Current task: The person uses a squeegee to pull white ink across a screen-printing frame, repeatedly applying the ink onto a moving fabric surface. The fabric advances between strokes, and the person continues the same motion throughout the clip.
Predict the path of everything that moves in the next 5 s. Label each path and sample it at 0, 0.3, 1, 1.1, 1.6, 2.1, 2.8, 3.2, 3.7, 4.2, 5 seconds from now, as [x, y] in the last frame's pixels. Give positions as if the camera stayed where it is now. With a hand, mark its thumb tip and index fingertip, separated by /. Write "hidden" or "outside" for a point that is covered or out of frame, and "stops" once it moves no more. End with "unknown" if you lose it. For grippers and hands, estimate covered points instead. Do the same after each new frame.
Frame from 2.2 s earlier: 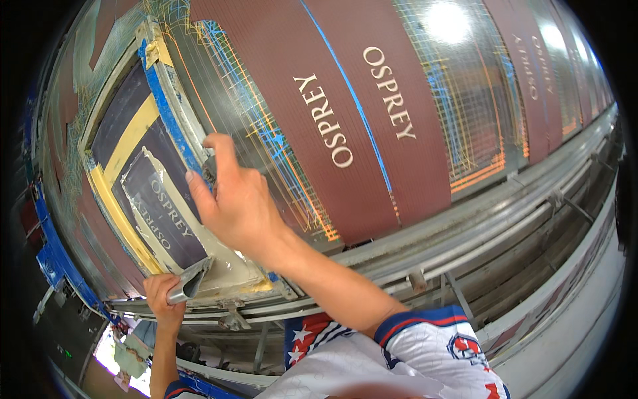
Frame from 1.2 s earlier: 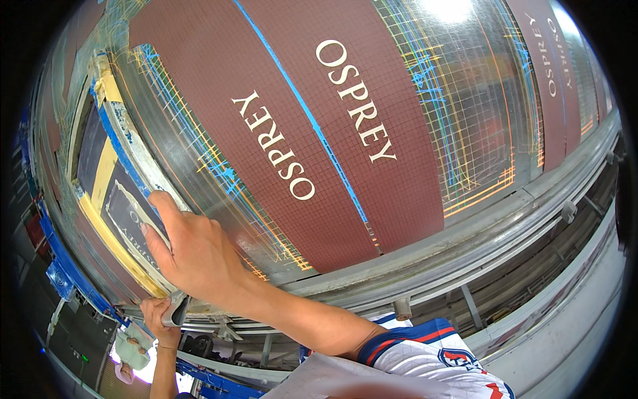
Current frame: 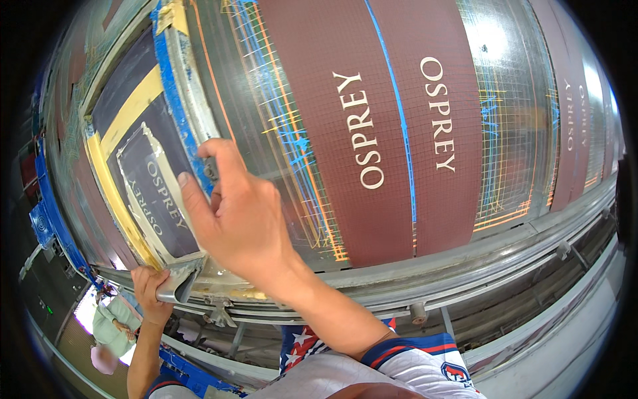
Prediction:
metal screen-printing frame with yellow and blue tape: [155, 170] [177, 169] [178, 177] [174, 176] [174, 176] [174, 176] [174, 176] [174, 176] [174, 176] [200, 150] [117, 209]
metal-handled squeegee: [176, 283] [191, 271] [208, 251] [196, 223] [139, 142] [161, 157] [145, 131] [151, 143] [204, 257] [194, 263] [146, 269]
left hand: [172, 282]/[164, 274] [186, 281]/[177, 268] [205, 260]/[193, 250] [195, 236]/[181, 224] [141, 159]/[133, 153] [159, 171]/[150, 168] [145, 146]/[135, 141] [149, 156]/[143, 154] [202, 264]/[189, 253] [190, 267]/[181, 261] [144, 271]/[139, 267]
right hand: [192, 182]/[210, 155] [217, 164]/[239, 132] [262, 114]/[287, 97] [260, 123]/[287, 107] [124, 161]/[127, 113] [183, 158]/[175, 142] [160, 131]/[160, 119] [168, 141]/[165, 132] [197, 234]/[199, 189] [250, 101]/[277, 95] [130, 182]/[139, 172]

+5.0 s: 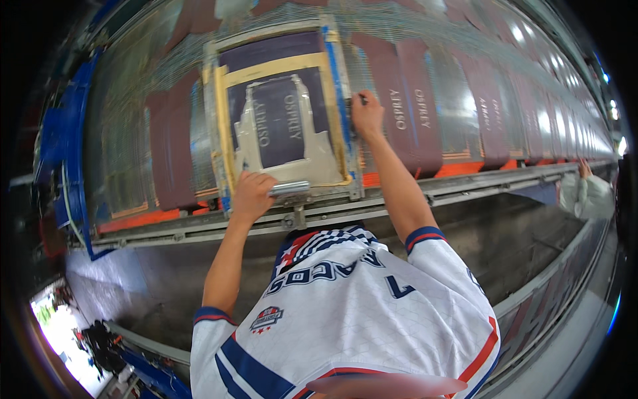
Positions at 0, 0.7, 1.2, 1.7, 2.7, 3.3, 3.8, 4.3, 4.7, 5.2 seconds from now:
metal screen-printing frame with yellow and blue tape: [281, 115] [280, 112] [280, 112] [280, 112] [280, 112] [297, 115] [191, 138] [184, 143] stops
metal-handled squeegee: [284, 190] [279, 88] [287, 118] [292, 134] [294, 168] [296, 167] [187, 189] [207, 189] [183, 188] [160, 179]
left hand: [274, 194]/[275, 185] [271, 98]/[265, 91] [278, 124]/[275, 119] [280, 142]/[279, 133] [283, 174]/[281, 166] [281, 178]/[282, 167] [178, 195]/[180, 186] [204, 179]/[205, 180] [174, 186]/[175, 182] [165, 191]/[162, 193]
right hand: [354, 93]/[358, 94] [304, 79]/[308, 68] [302, 121]/[303, 115] [306, 137]/[305, 128] [305, 175]/[302, 158] [371, 93]/[374, 94] [246, 112]/[254, 111] [242, 115]/[253, 112] [242, 112]/[254, 107] [240, 112]/[249, 106]

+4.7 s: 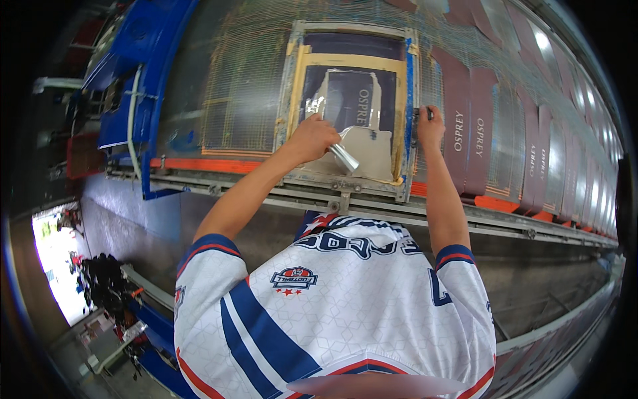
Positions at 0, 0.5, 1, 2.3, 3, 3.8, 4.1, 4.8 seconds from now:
metal-handled squeegee: [340, 155] [304, 134] [348, 139] [348, 147] [356, 77] [351, 152] [357, 84] [345, 159]
left hand: [327, 148]/[331, 145] [308, 150]/[298, 151] [336, 147]/[338, 137] [333, 153]/[338, 142] [346, 82]/[343, 77] [336, 160]/[339, 150] [345, 91]/[343, 84] [330, 158]/[337, 148]
right hand: [422, 105]/[428, 105] [418, 104]/[424, 102] [418, 105]/[425, 104] [363, 154]/[363, 146] [368, 84]/[370, 80] [366, 159]/[368, 152] [369, 92]/[370, 85] [357, 165]/[359, 153]

